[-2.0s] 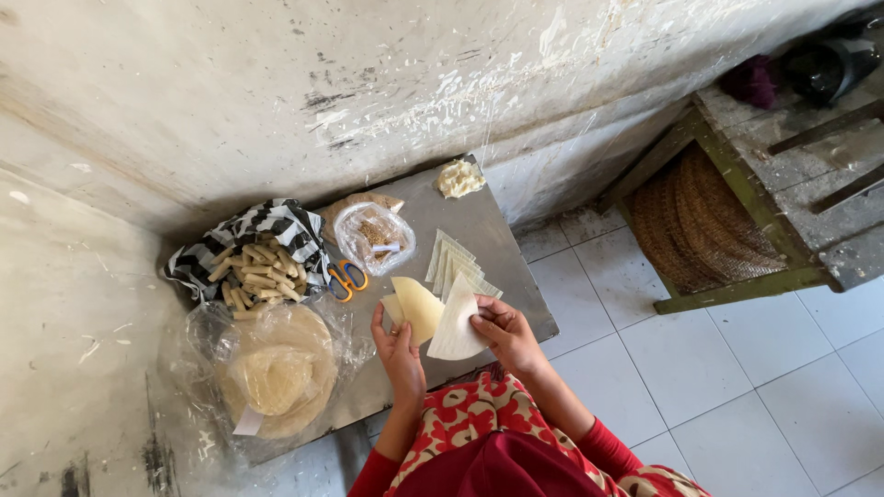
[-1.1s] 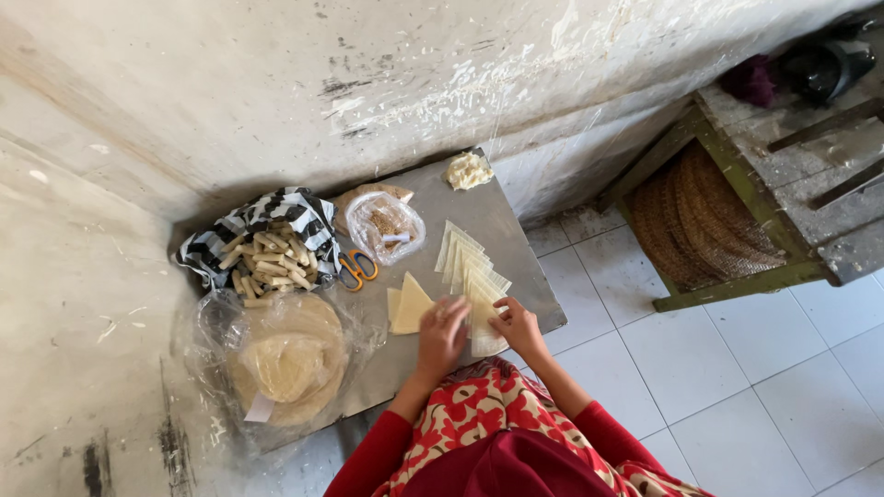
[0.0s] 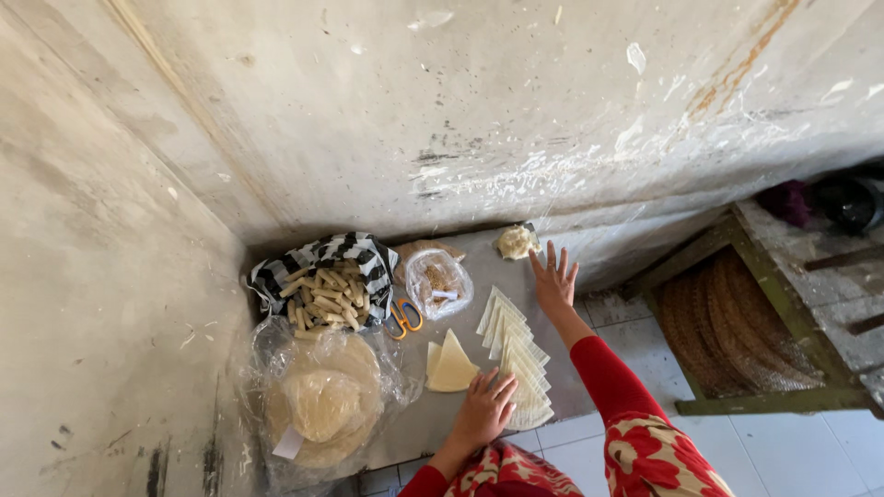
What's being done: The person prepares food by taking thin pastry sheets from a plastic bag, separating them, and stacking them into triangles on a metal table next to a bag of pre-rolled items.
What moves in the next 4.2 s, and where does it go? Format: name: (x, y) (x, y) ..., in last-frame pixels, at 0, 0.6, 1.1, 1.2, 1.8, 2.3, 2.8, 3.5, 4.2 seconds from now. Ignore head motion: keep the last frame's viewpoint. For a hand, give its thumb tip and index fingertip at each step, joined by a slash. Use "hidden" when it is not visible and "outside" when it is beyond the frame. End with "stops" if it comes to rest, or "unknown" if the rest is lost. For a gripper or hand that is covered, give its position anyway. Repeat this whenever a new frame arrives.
left hand: (513, 405)/(515, 382) (507, 407)/(509, 384) (508, 412)/(509, 389) (511, 414)/(512, 395) (517, 417)/(519, 400) (515, 415)/(518, 400) (510, 407)/(514, 393) stops
right hand: (549, 280)/(530, 247) (576, 260)/(559, 230) (535, 373)/(517, 371) (538, 377)/(519, 374) (551, 406)/(520, 376) (520, 379)/(524, 364) (509, 361)/(522, 345) (506, 344)/(517, 310) (516, 381)/(527, 361)

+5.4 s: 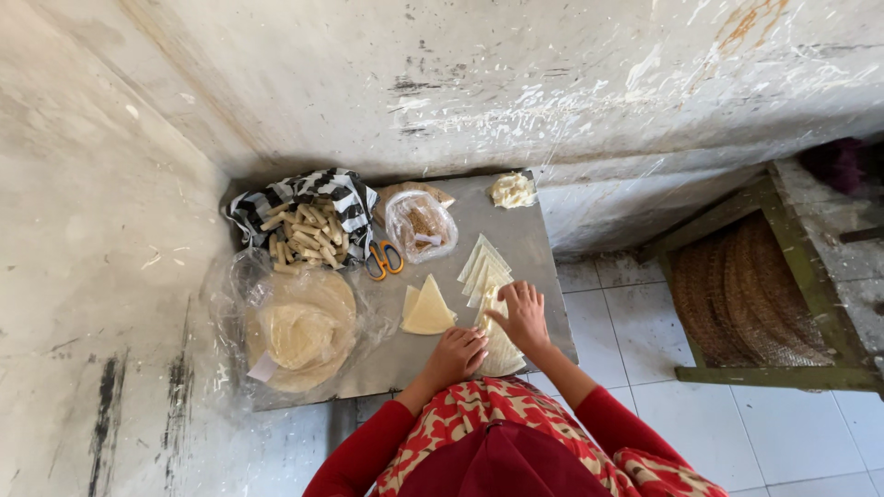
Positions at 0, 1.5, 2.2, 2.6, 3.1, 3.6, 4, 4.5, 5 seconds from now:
left hand: (483, 354)/(485, 340) (479, 297)/(465, 287) stops
right hand: (489, 313)/(502, 299) (492, 283)/(510, 251) (483, 282)/(501, 253) (500, 265)/(508, 233) (481, 264)/(500, 246) (480, 260)/(499, 234) (519, 213)/(537, 206) (526, 200)/(548, 193) (493, 262)/(511, 238)

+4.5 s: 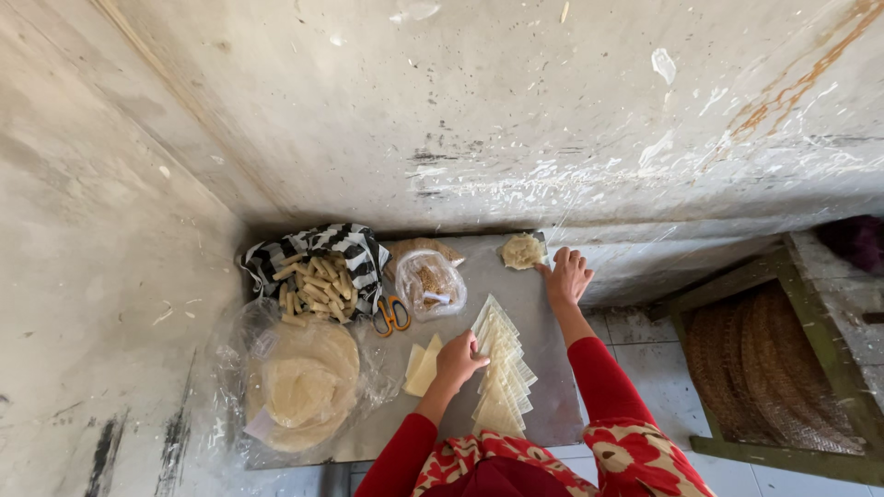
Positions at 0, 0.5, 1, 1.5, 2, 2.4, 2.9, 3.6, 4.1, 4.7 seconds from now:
right hand: (537, 264)/(558, 258) (502, 325)/(520, 301) (514, 329)/(519, 302) (496, 322)/(512, 294) (504, 314)/(507, 285) (495, 305)/(501, 272) (497, 320)/(503, 293) (493, 301)/(503, 290) (488, 336)/(497, 309) (484, 299)/(501, 285)

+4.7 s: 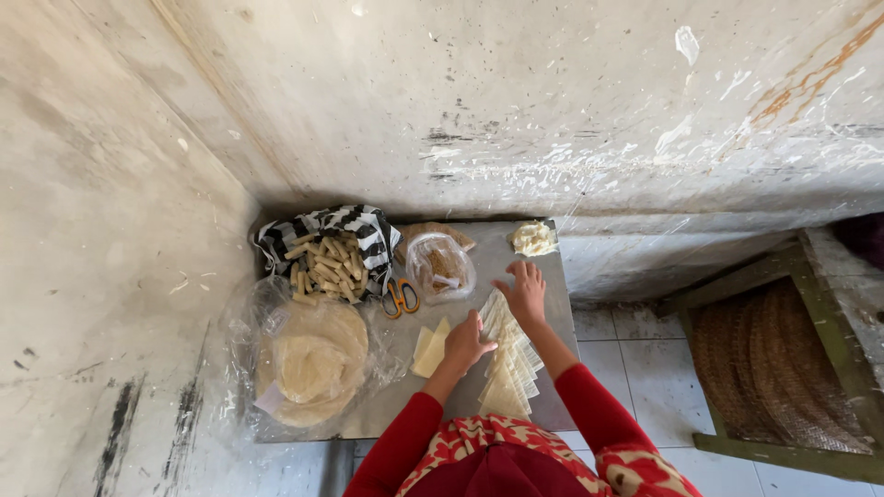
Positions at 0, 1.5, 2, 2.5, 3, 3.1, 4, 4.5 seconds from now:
left hand: (498, 345)/(479, 325) (495, 346)/(477, 328) (497, 345)/(479, 328) (500, 359)/(487, 343) (490, 399)/(475, 382) (489, 400)/(473, 383) (438, 351)/(409, 337) (423, 345)/(407, 339)
right hand: (491, 282)/(509, 269) (516, 338)/(543, 308) (519, 344)/(543, 323) (514, 353)/(560, 314) (513, 358)/(560, 310) (514, 359)/(566, 309) (536, 352)/(545, 349) (550, 356)/(553, 350)

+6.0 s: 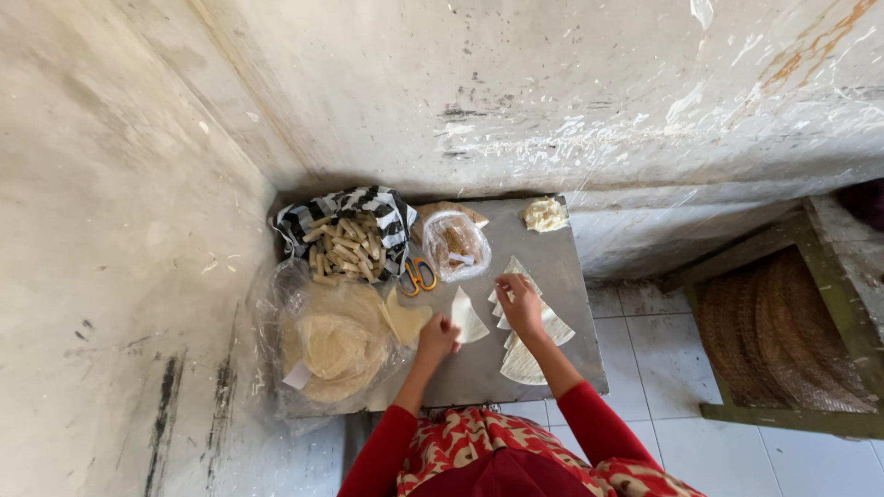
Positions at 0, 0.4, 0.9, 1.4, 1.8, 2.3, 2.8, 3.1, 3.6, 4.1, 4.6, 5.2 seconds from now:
small white plastic spoon: (461, 258) (457, 261) (458, 251) (458, 258) (464, 260) (462, 255) (473, 274) (468, 320) (462, 326) (460, 264) stops
left hand: (460, 324)/(450, 326) (456, 331)/(449, 331) (456, 331)/(450, 330) (453, 327)/(448, 322) (452, 328)/(449, 326) (450, 329)/(446, 326) (447, 326)/(445, 326) (446, 328)/(445, 329) (444, 332)/(442, 330) (444, 331)/(442, 330) (441, 329)/(441, 328) (449, 340)/(438, 320)
right hand: (499, 288)/(498, 281) (461, 265)/(462, 258) (460, 255)/(464, 247) (467, 254)/(471, 253) (471, 258)/(472, 256) (469, 256)/(470, 253) (480, 274)/(480, 272) (475, 317)/(474, 315) (477, 325)/(473, 321) (469, 261)/(475, 261) (471, 255)/(474, 252) (474, 335)/(484, 324)

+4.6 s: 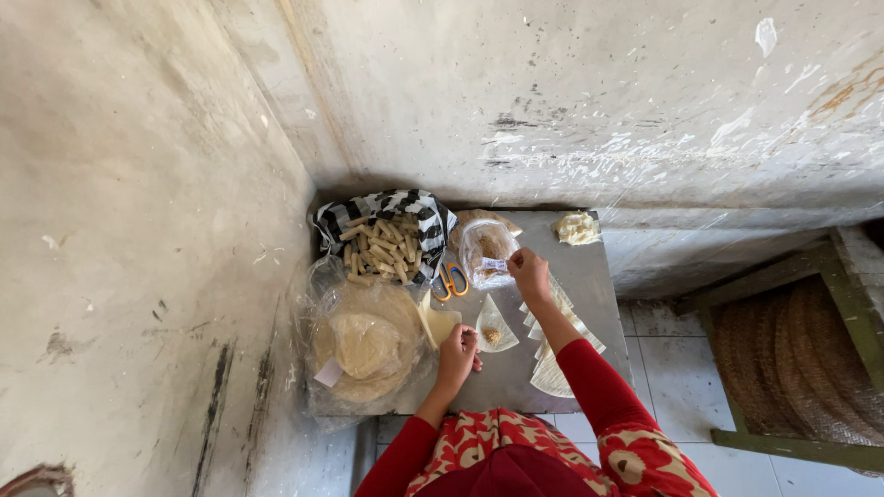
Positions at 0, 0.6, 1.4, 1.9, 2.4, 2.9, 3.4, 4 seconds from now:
single triangular pastry sheet: (493, 327) (495, 327) (496, 320) (495, 317) (496, 313) (494, 313) (492, 325) (487, 307)
right hand: (509, 261)/(512, 258) (508, 341)/(518, 331) (503, 352)/(503, 336) (501, 331)/(507, 319) (502, 330)/(503, 326) (505, 332)/(500, 324) (502, 335)/(502, 330) (504, 308)/(490, 279)

